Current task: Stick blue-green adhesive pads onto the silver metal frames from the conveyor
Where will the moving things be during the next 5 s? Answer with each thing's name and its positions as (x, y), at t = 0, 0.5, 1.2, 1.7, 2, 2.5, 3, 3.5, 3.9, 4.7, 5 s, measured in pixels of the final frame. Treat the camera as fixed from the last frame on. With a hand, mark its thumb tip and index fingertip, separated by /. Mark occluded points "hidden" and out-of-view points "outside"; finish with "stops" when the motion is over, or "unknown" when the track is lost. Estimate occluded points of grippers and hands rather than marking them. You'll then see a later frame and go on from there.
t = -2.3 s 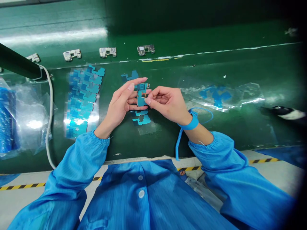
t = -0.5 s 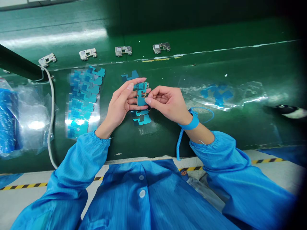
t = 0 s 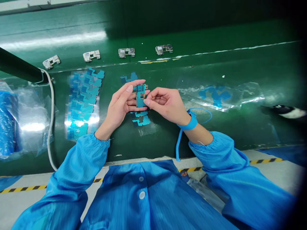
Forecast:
silver metal frame: (141, 95) (147, 89) (141, 89) (142, 87) (140, 89) (139, 98) (125, 70) (159, 28) stops
blue-green adhesive pad: (141, 95) (147, 89) (141, 89) (142, 87) (140, 89) (139, 100) (125, 70) (159, 29) stops
silver metal frame: (127, 52) (127, 52) (127, 52) (127, 52) (127, 52) (127, 52) (127, 52) (154, 43) (112, 69) (130, 84) (130, 86)
left hand: (134, 83)/(144, 81) (145, 94)/(142, 83) (146, 95)/(139, 80) (145, 97)/(137, 77) (145, 96)/(139, 77) (144, 93)/(141, 94) (127, 79)/(124, 75) (116, 80)/(119, 76) (122, 79)/(123, 62) (135, 84)/(140, 87) (136, 85)/(140, 88)
right hand: (142, 103)/(150, 103) (142, 103)/(147, 103) (146, 98)/(145, 101) (149, 94)/(148, 98) (144, 100)/(148, 105) (141, 104)/(147, 108) (131, 72)/(142, 82) (150, 50)/(152, 43) (118, 70)/(127, 71) (145, 115)/(136, 113) (153, 121)/(141, 127)

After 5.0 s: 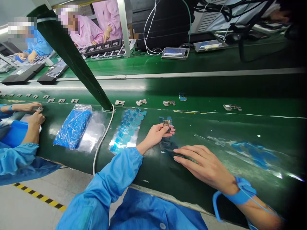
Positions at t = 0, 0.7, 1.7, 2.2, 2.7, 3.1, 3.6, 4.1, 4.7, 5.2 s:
silver metal frame: (166, 125) (167, 125) (173, 130) (175, 132) (174, 133) (174, 133) (174, 133) (174, 133) (174, 133) (177, 132)
blue-green adhesive pad: hidden (178, 126) (178, 130) (175, 132) stops
left hand: (172, 126)/(173, 128) (179, 131)/(172, 124) (175, 126)/(173, 120) (173, 125)/(178, 124) stops
right hand: (185, 158)/(174, 159) (174, 135)/(178, 133) (180, 134)/(183, 137) (177, 137)/(180, 139) stops

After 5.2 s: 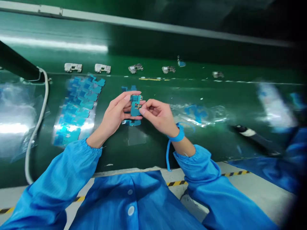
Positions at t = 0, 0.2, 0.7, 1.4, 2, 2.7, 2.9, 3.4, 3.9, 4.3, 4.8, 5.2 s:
left hand: (133, 94)/(141, 94) (134, 94)/(140, 94) (134, 94)/(139, 94) (132, 95)/(140, 95) (133, 95)/(140, 94) (132, 95)/(140, 94) (132, 95)/(140, 94) (138, 103)/(140, 94) (137, 102)/(140, 94) (137, 102)/(140, 94) (138, 103)/(140, 94) (143, 110)/(140, 93)

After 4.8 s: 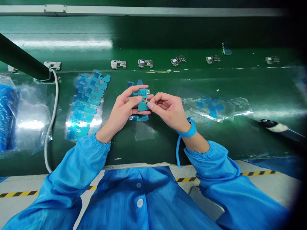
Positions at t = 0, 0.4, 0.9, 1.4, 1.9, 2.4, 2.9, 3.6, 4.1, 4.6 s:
silver metal frame: (143, 100) (144, 100) (145, 97) (146, 95) (147, 95) (144, 102) (135, 93) (152, 43) stops
blue-green adhesive pad: (143, 100) (144, 100) (145, 97) (146, 95) (147, 95) (144, 102) (135, 93) (152, 44) stops
silver metal frame: (118, 64) (118, 64) (118, 64) (118, 64) (118, 64) (118, 64) (118, 64) (139, 43) (102, 77) (128, 86)
left hand: (145, 97)/(147, 88) (151, 104)/(147, 87) (150, 105)/(146, 86) (150, 106)/(144, 83) (149, 102)/(144, 84) (149, 98)/(145, 91) (136, 87)/(131, 79) (125, 84)/(123, 80) (121, 79)/(125, 77) (137, 89)/(137, 92)
right hand: (146, 105)/(151, 107) (146, 104)/(151, 107) (148, 102)/(151, 107) (156, 96)/(155, 101) (147, 104)/(148, 107) (143, 108)/(147, 112) (135, 95)/(139, 100) (135, 55)/(134, 52) (138, 102)/(138, 93) (140, 120)/(137, 109)

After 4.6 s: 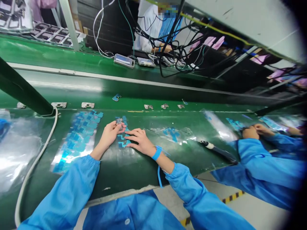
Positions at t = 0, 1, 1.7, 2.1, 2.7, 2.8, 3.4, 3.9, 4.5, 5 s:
silver metal frame: (119, 122) (117, 126) (124, 121) (127, 122) (128, 126) (127, 126) (125, 128) stops
blue-green adhesive pad: hidden hidden (128, 124) (130, 120) (126, 128) (127, 128) (126, 129) stops
left hand: (124, 123)/(123, 125) (122, 124)/(123, 124) (128, 127)/(123, 122) (122, 121)/(124, 121) (125, 124)/(125, 119) (125, 124)/(125, 119) (124, 123)/(127, 121) stops
right hand: (126, 147)/(123, 138) (129, 141)/(124, 141) (128, 129)/(130, 127) (132, 125)/(133, 127) (128, 131)/(131, 133) (129, 130)/(131, 133) (127, 132)/(130, 134) stops

